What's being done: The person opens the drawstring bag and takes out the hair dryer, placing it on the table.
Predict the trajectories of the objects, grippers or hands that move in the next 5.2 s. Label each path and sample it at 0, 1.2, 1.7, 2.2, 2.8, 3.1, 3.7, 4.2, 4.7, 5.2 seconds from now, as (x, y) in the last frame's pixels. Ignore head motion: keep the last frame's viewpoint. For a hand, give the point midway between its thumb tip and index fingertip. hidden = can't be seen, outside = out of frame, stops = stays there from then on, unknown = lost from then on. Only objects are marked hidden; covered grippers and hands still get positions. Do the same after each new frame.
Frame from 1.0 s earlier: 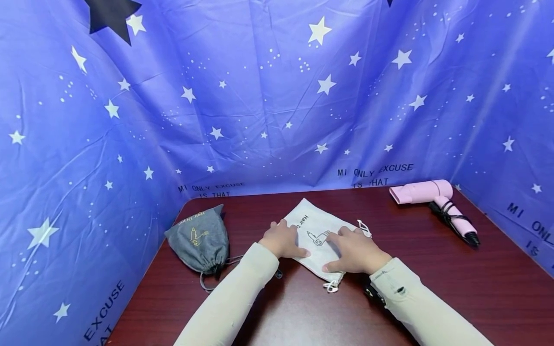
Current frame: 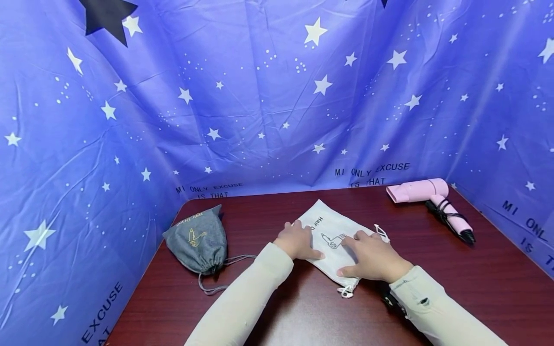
white drawstring bag: (337, 241) (357, 245) (363, 246) (372, 248) (383, 249) (390, 250) (397, 253) (404, 253) (409, 253) (415, 252)
left hand: (322, 245) (341, 247) (346, 248) (355, 248) (366, 249) (371, 249) (374, 253) (366, 259) (364, 262) (358, 272)
right hand: (348, 260) (367, 264) (373, 266) (383, 268) (394, 271) (401, 271) (407, 270) (414, 269) (419, 270) (425, 268)

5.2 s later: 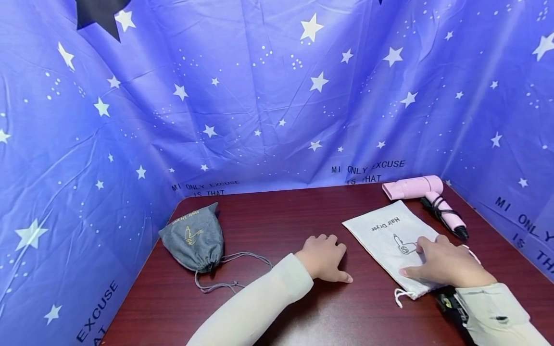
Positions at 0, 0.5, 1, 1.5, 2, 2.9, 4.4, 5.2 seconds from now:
white drawstring bag: (410, 248) (418, 246) stops
left hand: (354, 268) (348, 272) (332, 261) (305, 253) (283, 247) (249, 239) (203, 227) (205, 233)
right hand: (420, 264) (429, 262) (432, 259) (429, 257) (390, 251) (329, 246) (252, 255) (247, 262)

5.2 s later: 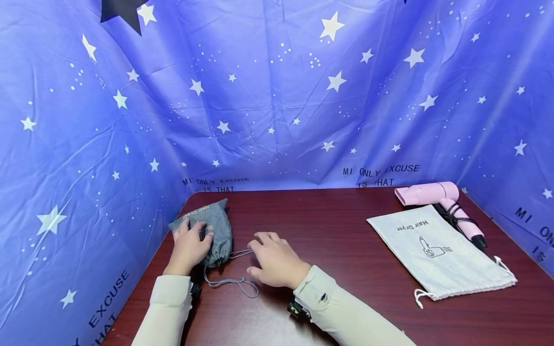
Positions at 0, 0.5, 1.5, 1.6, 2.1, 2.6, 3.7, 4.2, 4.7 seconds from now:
gray drawstring bag: (205, 235) (212, 235) (220, 236) (221, 236) (227, 237) (233, 239) (240, 240) (245, 240) (249, 241)
left hand: (214, 229) (222, 230) (232, 232) (233, 232) (240, 234) (245, 236) (253, 236) (256, 238) (260, 240)
right hand: (256, 259) (255, 260) (253, 255) (252, 254) (251, 250) (250, 254) (256, 256) (262, 259) (267, 261)

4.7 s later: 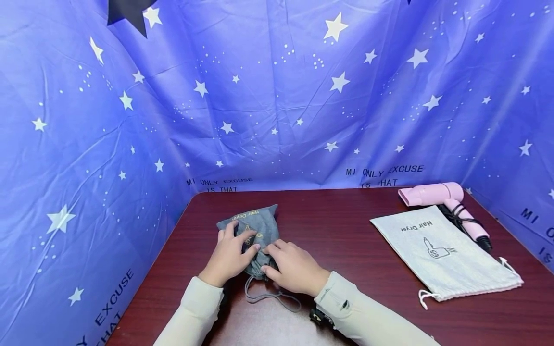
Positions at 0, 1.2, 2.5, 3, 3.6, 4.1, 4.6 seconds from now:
gray drawstring bag: (253, 241) (268, 242) (286, 244) (294, 244) (300, 243) stops
left hand: (264, 240) (277, 246) (293, 252) (301, 252) (308, 250) (307, 252) (305, 276)
right hand: (270, 261) (287, 265) (306, 267) (315, 268) (321, 267) (320, 267) (329, 272)

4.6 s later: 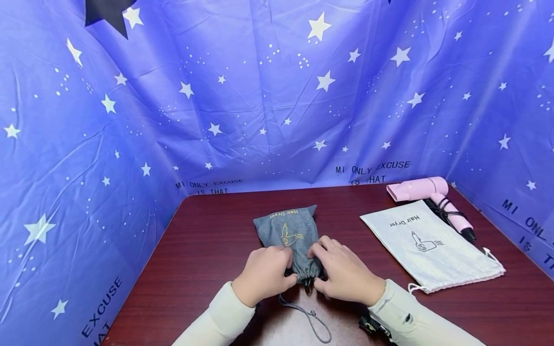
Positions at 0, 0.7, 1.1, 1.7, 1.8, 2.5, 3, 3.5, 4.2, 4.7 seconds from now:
left hand: (297, 275) (302, 276) (301, 276) (300, 272) (300, 270) (301, 266) (300, 266) (298, 265) (301, 261) (297, 259)
right hand: (320, 270) (317, 271) (317, 271) (317, 265) (316, 263) (318, 260) (319, 258) (320, 255) stops

